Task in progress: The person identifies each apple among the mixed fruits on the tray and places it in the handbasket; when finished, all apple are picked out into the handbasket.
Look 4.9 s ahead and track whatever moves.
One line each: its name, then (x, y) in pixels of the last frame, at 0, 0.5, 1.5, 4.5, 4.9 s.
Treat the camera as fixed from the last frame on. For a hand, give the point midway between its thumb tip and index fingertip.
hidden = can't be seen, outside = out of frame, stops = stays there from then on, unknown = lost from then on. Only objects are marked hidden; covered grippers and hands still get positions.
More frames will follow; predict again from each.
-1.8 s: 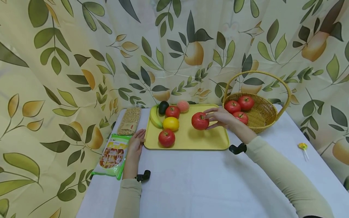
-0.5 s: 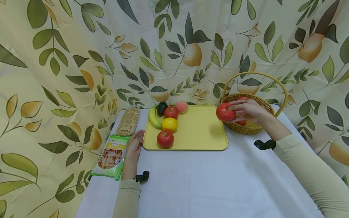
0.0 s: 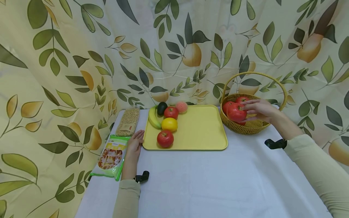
red apple: (237, 113) (248, 116) (254, 118) hidden (256, 113)
right hand: (245, 106) (257, 109) (261, 111) unknown

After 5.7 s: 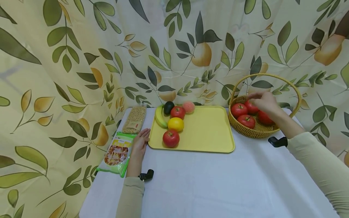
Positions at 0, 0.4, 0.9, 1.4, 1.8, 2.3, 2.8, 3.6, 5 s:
right hand: (254, 98) (237, 102) (218, 110) (208, 115) (202, 118) (193, 124) (187, 128) (180, 133) (186, 128)

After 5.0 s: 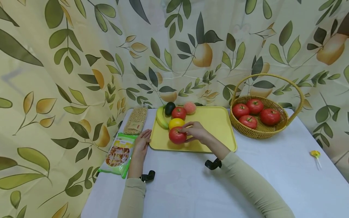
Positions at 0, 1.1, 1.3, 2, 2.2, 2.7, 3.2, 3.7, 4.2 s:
red apple: (177, 135) (199, 126) (201, 125) (209, 122) (212, 121) (222, 118) (232, 115) (242, 113) (253, 113)
right hand: (188, 129) (208, 120) (211, 119) (219, 117) (223, 115) (233, 112) (244, 109) (253, 107) (263, 107)

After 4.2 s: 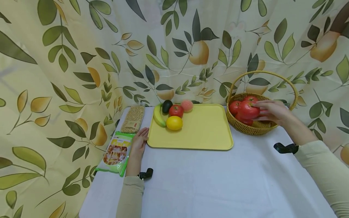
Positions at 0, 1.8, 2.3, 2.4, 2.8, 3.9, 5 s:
red apple: (249, 110) hidden hidden (263, 120) stops

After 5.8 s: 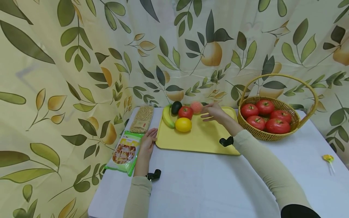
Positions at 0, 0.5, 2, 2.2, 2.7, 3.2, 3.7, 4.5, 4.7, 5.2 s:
red apple: (185, 113) (185, 113) (185, 113) (185, 112) (188, 108) (195, 106) (207, 106) (221, 105) (225, 105) (234, 105)
right hand: (207, 110) (201, 111) (197, 110) (197, 110) (199, 106) (206, 103) (218, 102) (232, 102) (236, 101) (246, 101)

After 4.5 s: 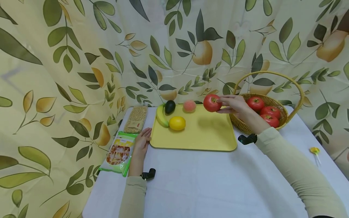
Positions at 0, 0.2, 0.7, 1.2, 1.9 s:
red apple: (212, 103) (216, 102) (225, 103) (237, 102) (251, 103)
right hand: (223, 99) (227, 99) (237, 99) (247, 98) (262, 99)

